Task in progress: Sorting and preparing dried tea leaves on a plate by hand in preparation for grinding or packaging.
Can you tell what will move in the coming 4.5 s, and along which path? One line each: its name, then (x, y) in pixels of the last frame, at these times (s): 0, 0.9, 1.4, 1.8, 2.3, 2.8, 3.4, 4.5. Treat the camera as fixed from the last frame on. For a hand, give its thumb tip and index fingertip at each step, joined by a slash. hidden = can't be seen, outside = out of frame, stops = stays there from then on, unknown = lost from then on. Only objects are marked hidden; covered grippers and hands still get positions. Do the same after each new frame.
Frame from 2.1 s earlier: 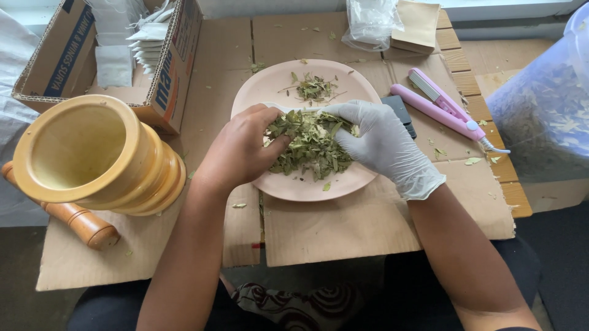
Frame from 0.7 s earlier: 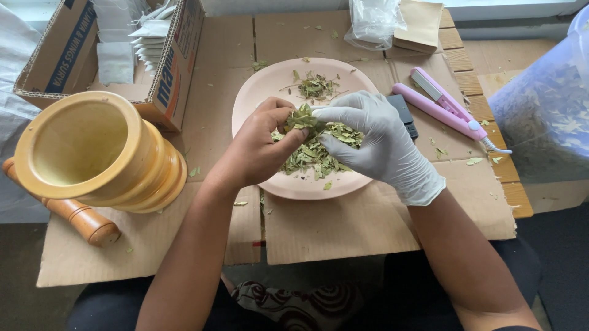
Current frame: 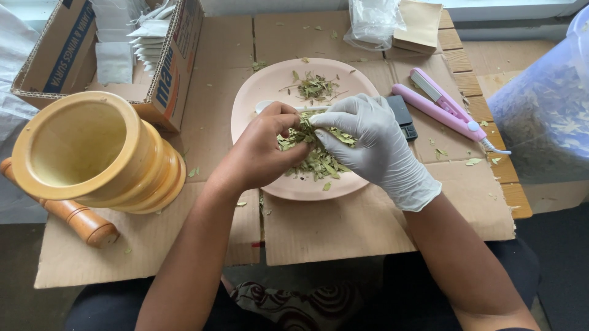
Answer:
left hand: (308, 147)/(303, 143) (313, 144)/(297, 144) (316, 138)/(306, 136) (307, 133)/(300, 129) (308, 137)/(302, 132) (302, 142)/(305, 134) (308, 136)/(308, 132) (289, 132)/(291, 133)

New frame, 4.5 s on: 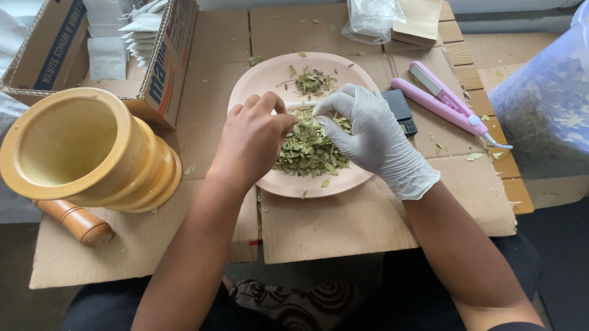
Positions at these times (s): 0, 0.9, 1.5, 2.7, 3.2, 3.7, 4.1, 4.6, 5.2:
large pile of dried green tea leaves: (309, 145) (311, 146) (311, 146) (311, 146) (321, 145) (316, 145) stops
left hand: (286, 128)/(289, 129) (296, 121)/(289, 124) (302, 132)/(302, 122) (300, 137)/(303, 131) (315, 153)/(306, 146) (318, 145)/(308, 141) (309, 124)/(306, 122) (308, 117)/(307, 116) (311, 120)/(310, 118)

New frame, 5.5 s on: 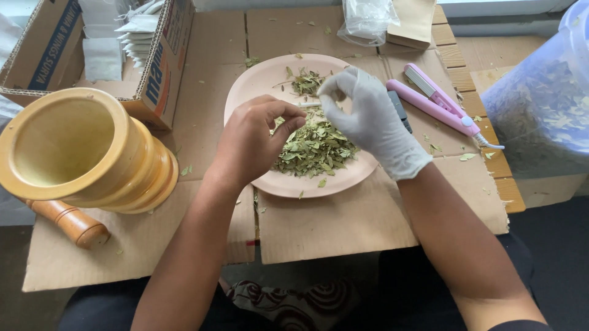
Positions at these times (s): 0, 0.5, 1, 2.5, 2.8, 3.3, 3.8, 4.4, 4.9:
left hand: (301, 122)/(302, 118) (282, 124)/(291, 106) (312, 195)/(288, 116) (289, 141)/(287, 139) (295, 137)/(303, 124) (298, 145)/(308, 117) (292, 144)/(304, 115) (291, 136)/(301, 107) (290, 128)/(299, 110)
right hand: (320, 99)/(319, 96) (331, 105)/(322, 97) (333, 180)/(321, 104) (324, 137)/(313, 122) (320, 132)/(310, 115) (313, 140)/(305, 115) (317, 134)/(308, 123) (318, 133)/(310, 126) (320, 132)/(315, 128)

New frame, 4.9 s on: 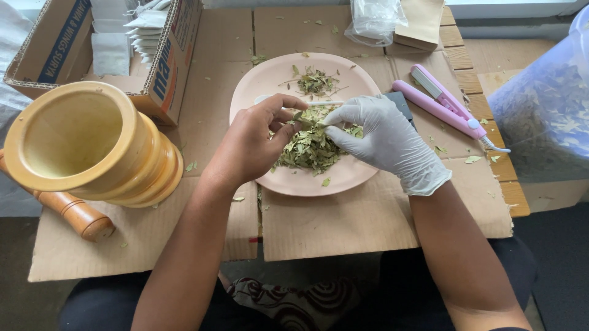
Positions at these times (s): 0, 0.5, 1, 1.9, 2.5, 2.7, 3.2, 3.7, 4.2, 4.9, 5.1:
left hand: (296, 127)/(305, 109) (295, 126)/(306, 114) (299, 132)/(302, 106) (292, 125)/(288, 112) (296, 131)/(292, 121) (300, 134)/(293, 124) (304, 138)/(305, 130) (306, 129)/(310, 111) (312, 119)/(313, 82) (312, 123)/(310, 84) (304, 118)/(302, 85)
right hand: (326, 131)/(321, 128) (330, 124)/(327, 119) (346, 134)/(342, 111) (334, 119)/(324, 104) (333, 123)/(328, 108) (335, 126)/(329, 109) (332, 131)/(325, 114) (326, 129)/(318, 113) (319, 131)/(309, 99) (314, 116)/(311, 113) (318, 108)/(313, 101)

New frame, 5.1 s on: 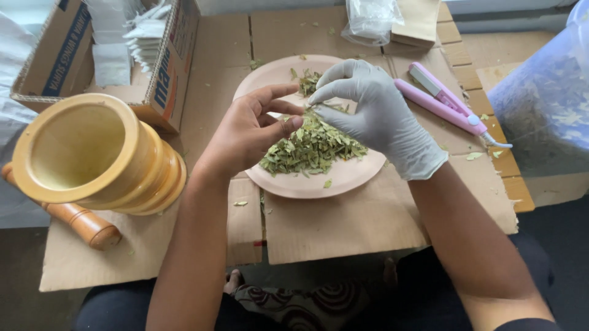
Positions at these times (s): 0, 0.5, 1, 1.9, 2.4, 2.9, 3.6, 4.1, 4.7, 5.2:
large pile of dried green tea leaves: (311, 145) (311, 145) (311, 145) (308, 133) (306, 134) (304, 137) (304, 139) (307, 140) (313, 140) (305, 139)
left hand: (301, 121)/(298, 88) (288, 136)/(289, 87) (284, 175)/(287, 124) (279, 139)/(288, 126) (274, 134)/(287, 110) (275, 141)/(289, 106) (267, 154)/(271, 143) (291, 146)/(289, 132) (291, 132)/(284, 140) (293, 117)/(292, 116)
right hand: (314, 110)/(309, 104) (309, 88)/(304, 67) (350, 156)/(331, 121) (330, 135)/(325, 122) (329, 134)/(326, 122) (339, 138)/(327, 123) (339, 146)/(332, 134) (331, 139)/(323, 131) (329, 136)/(320, 130) (324, 128)/(317, 114)

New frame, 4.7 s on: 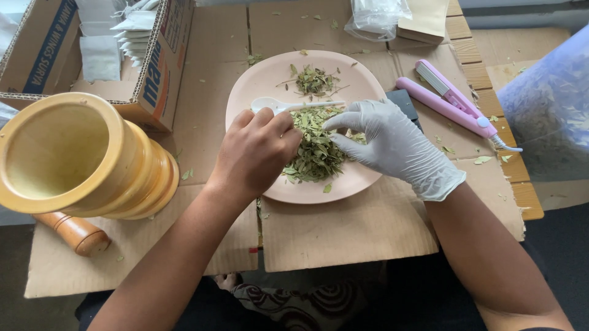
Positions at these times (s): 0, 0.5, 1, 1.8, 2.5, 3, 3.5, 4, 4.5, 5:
left hand: (293, 133)/(284, 142) (295, 119)/(294, 117) (304, 123)/(305, 121) (263, 134)/(272, 120) (263, 136)/(277, 113) (267, 127)/(270, 101) (281, 122)/(268, 93) (287, 120)/(267, 94) (277, 130)/(285, 121) (297, 146)/(291, 124)
right hand: (333, 138)/(323, 132) (327, 130)/(321, 116) (326, 130)/(325, 123) (311, 62)/(308, 63) (329, 103)/(321, 93) (327, 111)/(318, 102) (293, 136)/(284, 103) (293, 122)/(287, 113) (320, 68)/(322, 40) (311, 123)/(297, 109)

